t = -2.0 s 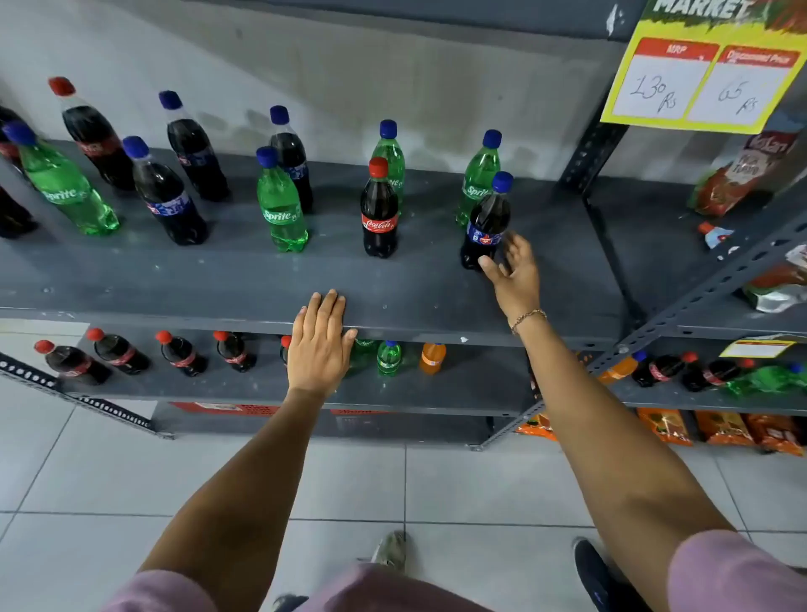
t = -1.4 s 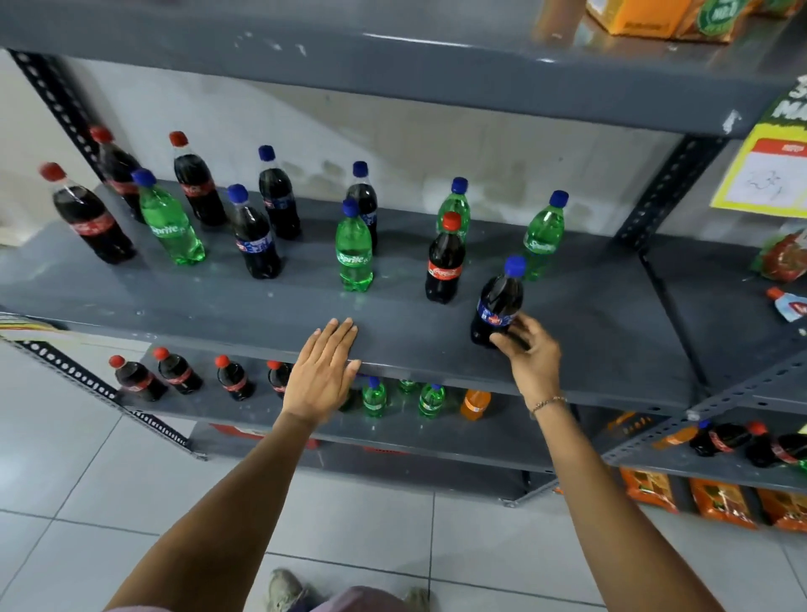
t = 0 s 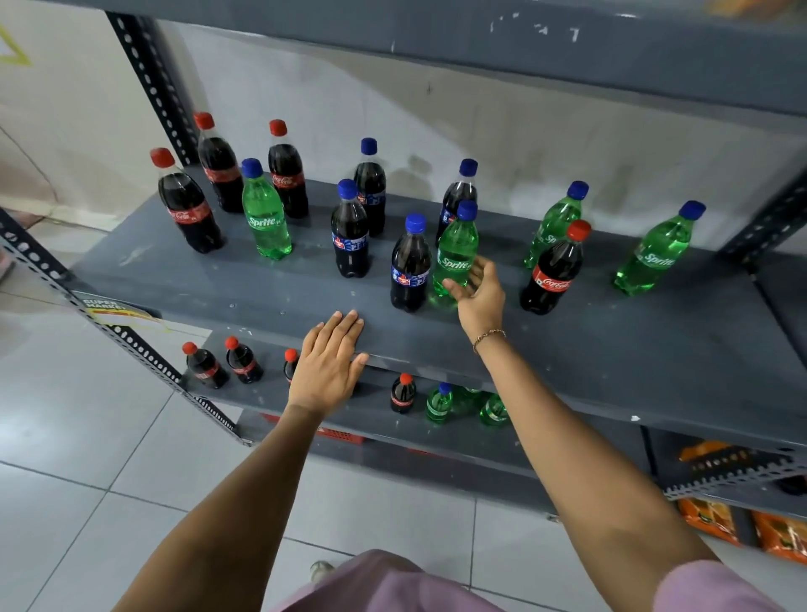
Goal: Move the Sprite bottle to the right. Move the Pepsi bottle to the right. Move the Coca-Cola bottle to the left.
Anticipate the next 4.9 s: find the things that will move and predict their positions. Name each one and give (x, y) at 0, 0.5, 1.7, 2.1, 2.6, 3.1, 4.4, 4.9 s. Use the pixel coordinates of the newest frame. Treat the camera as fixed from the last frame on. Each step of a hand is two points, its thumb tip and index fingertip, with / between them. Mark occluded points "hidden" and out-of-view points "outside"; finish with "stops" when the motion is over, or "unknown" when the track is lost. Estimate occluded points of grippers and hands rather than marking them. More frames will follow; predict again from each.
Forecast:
Pepsi bottle with blue cap: (410, 268) (410, 268) (410, 268) (410, 268) (421, 269) (449, 252) stops
green Sprite bottle: (455, 255) (522, 312) (671, 301) stops
Coca-Cola bottle with red cap: (554, 273) (554, 273) (554, 273) (554, 273) (554, 273) (554, 273) (409, 295) (238, 251)
left hand: (363, 347)/(353, 327) (414, 369)/(402, 339) (441, 367)/(422, 341) (380, 349)/(367, 325) (374, 351)/(363, 329) (374, 349)/(363, 325) (249, 321)/(239, 298) (203, 316)/(202, 289)
right hand: (444, 285)/(467, 264) (518, 344)/(539, 316) (612, 363)/(616, 359) (455, 328)/(462, 318) (412, 304)/(431, 281) (440, 289)/(462, 265) (400, 326)/(423, 302) (231, 281)/(256, 257)

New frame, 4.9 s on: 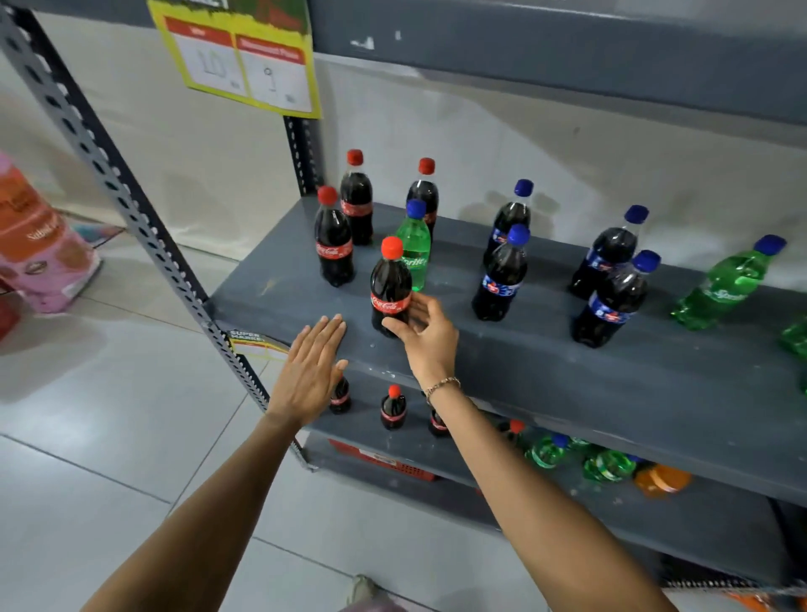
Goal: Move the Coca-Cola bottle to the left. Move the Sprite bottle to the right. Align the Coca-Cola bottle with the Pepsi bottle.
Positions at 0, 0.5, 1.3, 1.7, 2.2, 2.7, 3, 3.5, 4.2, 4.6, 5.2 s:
Coca-Cola bottle with red cap: (391, 291) (365, 279) (365, 279) (365, 279) (365, 279) (365, 279) (365, 279) (367, 278) (406, 257) stops
green Sprite bottle: (415, 245) (415, 245) (491, 333) (684, 371) (737, 338) stops
left hand: (345, 355)/(339, 325) (343, 352)/(338, 328) (434, 392)/(425, 361) (532, 409)/(506, 378) (533, 407)/(503, 379) (451, 392)/(429, 361) (357, 358)/(338, 334) (340, 350)/(333, 326) (327, 317)/(326, 308) (354, 273)/(319, 250) (356, 281)/(334, 281)
right hand: (383, 323)/(404, 298) (401, 288)/(429, 274) (480, 360)/(501, 327) (663, 397)/(686, 365) (717, 368)/(742, 337) (661, 401)/(657, 394) (471, 367)/(467, 363) (354, 317)/(376, 293) (391, 300)/(417, 268) (391, 300)/(416, 267) (436, 321)/(458, 312)

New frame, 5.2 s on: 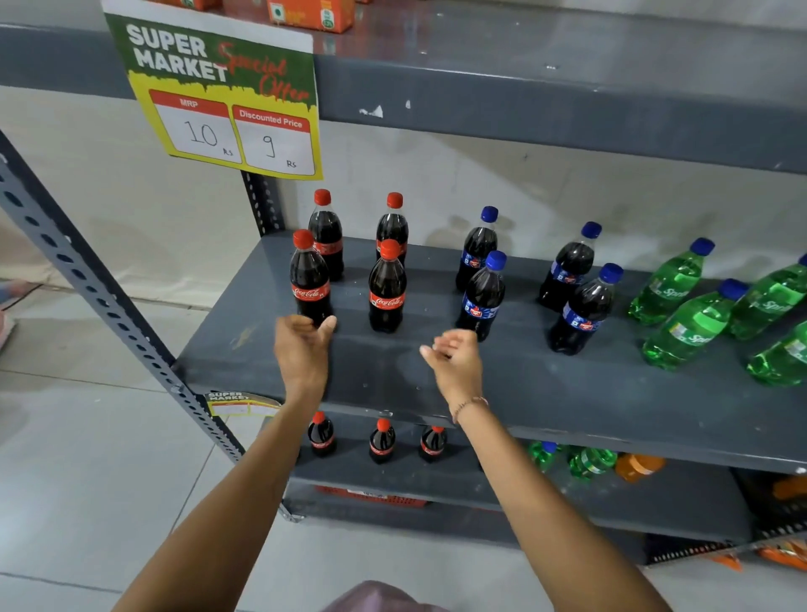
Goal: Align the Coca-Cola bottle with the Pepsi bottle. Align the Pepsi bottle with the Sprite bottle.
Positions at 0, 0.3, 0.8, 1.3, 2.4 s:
left hand: (341, 320)/(318, 323) (400, 322)/(356, 296) (398, 325)/(369, 300) (477, 343)/(444, 320) (595, 346)/(545, 313)
right hand: (427, 350)/(447, 338) (465, 342)/(495, 325) (463, 336)/(485, 310) (560, 359)/(594, 346) (659, 367)/(696, 348)

